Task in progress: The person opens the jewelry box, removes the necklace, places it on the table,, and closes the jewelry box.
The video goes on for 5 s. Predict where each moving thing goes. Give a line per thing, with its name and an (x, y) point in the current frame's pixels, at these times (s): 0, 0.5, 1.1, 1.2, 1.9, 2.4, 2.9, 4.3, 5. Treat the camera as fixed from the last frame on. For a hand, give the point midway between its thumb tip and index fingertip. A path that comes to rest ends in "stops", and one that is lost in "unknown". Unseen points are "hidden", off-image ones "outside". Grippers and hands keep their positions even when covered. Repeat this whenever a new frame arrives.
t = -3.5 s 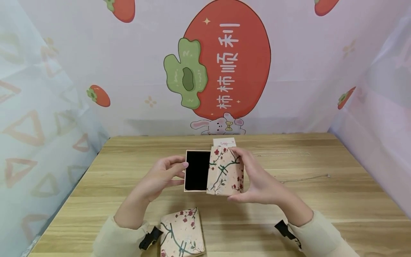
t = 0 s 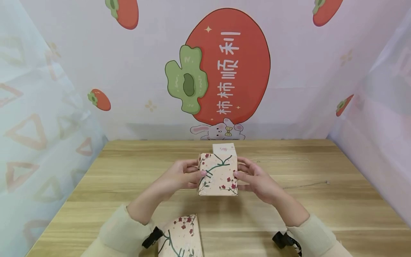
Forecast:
floral jewelry box lid: (217, 174) (226, 166) (228, 179) (229, 179) (228, 180) (222, 189) stops
floral jewelry box lid: (180, 238) (180, 238) (180, 238) (180, 238) (180, 238) (180, 238) (180, 238) (187, 228) (198, 202)
left hand: (203, 169) (211, 166) (214, 181) (214, 181) (207, 176) (187, 176) (179, 217) (181, 227) (191, 202)
right hand: (230, 166) (237, 160) (237, 176) (237, 176) (239, 174) (229, 169) (197, 202) (193, 226) (203, 190)

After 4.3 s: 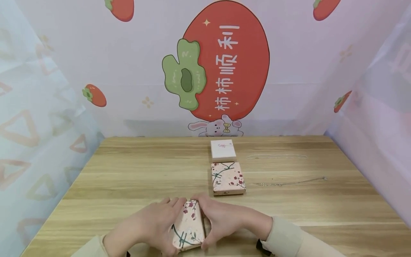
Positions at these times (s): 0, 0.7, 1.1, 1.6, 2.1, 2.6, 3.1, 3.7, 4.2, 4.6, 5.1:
floral jewelry box lid: (186, 226) (197, 200) (213, 173) (221, 161) (221, 161) (221, 161) (222, 163) (227, 163) stops
left hand: (179, 225) (189, 200) (197, 170) (194, 153) (197, 161) (201, 163) (204, 164) (205, 168) (202, 156) (204, 159) (202, 161)
right hand: (192, 224) (202, 188) (222, 166) (231, 154) (228, 152) (229, 150) (222, 165) stops

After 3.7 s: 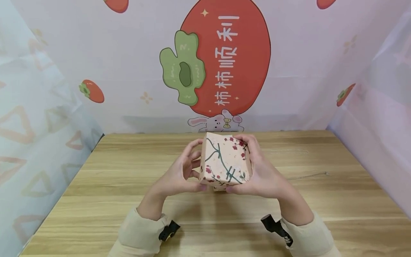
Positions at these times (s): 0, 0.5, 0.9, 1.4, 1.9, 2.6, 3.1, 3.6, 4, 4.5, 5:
floral jewelry box lid: (227, 158) (228, 156) (225, 158) (225, 157) (225, 153) (238, 142) (241, 162) (228, 204) (226, 215) (227, 215) (229, 217)
peach box base with white interior: hidden hidden (201, 172) (201, 166) (203, 164) (203, 156) (196, 153) (199, 156) (201, 158) (204, 161) (205, 163)
black velvet necklace insert: hidden hidden hidden (199, 162) (201, 164) (203, 156) (196, 153) (199, 156) (201, 158) (204, 161) (205, 163)
thin beaded necklace: hidden hidden hidden hidden hidden (200, 155) (192, 152) (196, 155) (198, 158) (201, 159) (202, 161)
left hand: (204, 164) (202, 152) (204, 155) (202, 157) (199, 157) (184, 152) (177, 149) (181, 151) (182, 152) (186, 153) (188, 154)
right hand: (226, 162) (226, 160) (224, 161) (224, 161) (226, 158) (241, 146) (243, 167) (229, 208) (226, 217) (227, 217) (227, 203)

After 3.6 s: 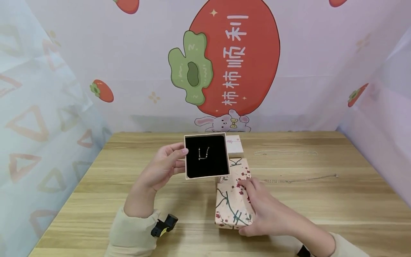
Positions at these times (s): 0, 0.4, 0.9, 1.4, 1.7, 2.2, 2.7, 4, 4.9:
floral jewelry box lid: (236, 204) (233, 216) (235, 216) stops
peach box base with white interior: (207, 156) (208, 158) (211, 160) (212, 162) (212, 162) (211, 162) (214, 164) (222, 171) (216, 175)
black velvet necklace insert: (207, 156) (209, 158) (211, 161) (213, 162) (213, 162) (213, 163) (216, 164) (223, 170) (236, 154)
thin beaded necklace: (204, 155) (205, 157) (208, 159) (210, 161) (210, 161) (210, 161) (213, 163) (222, 174) (235, 156)
left hand: (189, 150) (190, 151) (194, 153) (196, 153) (196, 153) (197, 154) (199, 156) (205, 161) (200, 163)
right hand: (236, 208) (233, 217) (234, 217) (234, 204) (234, 182) (230, 150) (222, 155) (231, 162) (248, 143)

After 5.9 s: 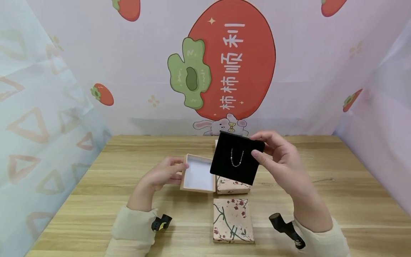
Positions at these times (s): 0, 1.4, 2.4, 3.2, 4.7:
peach box base with white interior: (199, 174) (193, 184) stops
black velvet necklace insert: (237, 158) (233, 164) (225, 169) (220, 167) (220, 168)
thin beaded necklace: (236, 161) (232, 166) (224, 170) (220, 168) (226, 163)
left hand: (186, 167) (180, 160) (211, 160) (208, 160) (208, 162)
right hand: (249, 146) (244, 151) (234, 156) (225, 162) (227, 167)

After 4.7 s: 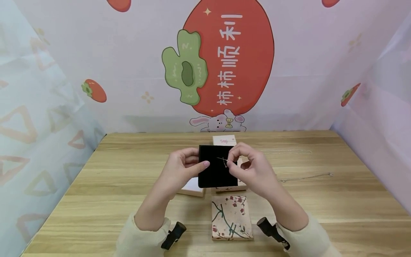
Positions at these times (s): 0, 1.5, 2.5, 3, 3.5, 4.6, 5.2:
black velvet necklace insert: (218, 166) (216, 163) (215, 163) (213, 164) (212, 165) stops
thin beaded necklace: (224, 161) (232, 148) (239, 145) (246, 145) (247, 145) (259, 145) (264, 142)
left hand: (206, 160) (202, 156) (201, 157) (200, 158) (199, 158) stops
right hand: (226, 166) (246, 144) (260, 138) (273, 135) (277, 133) (292, 128) (301, 126)

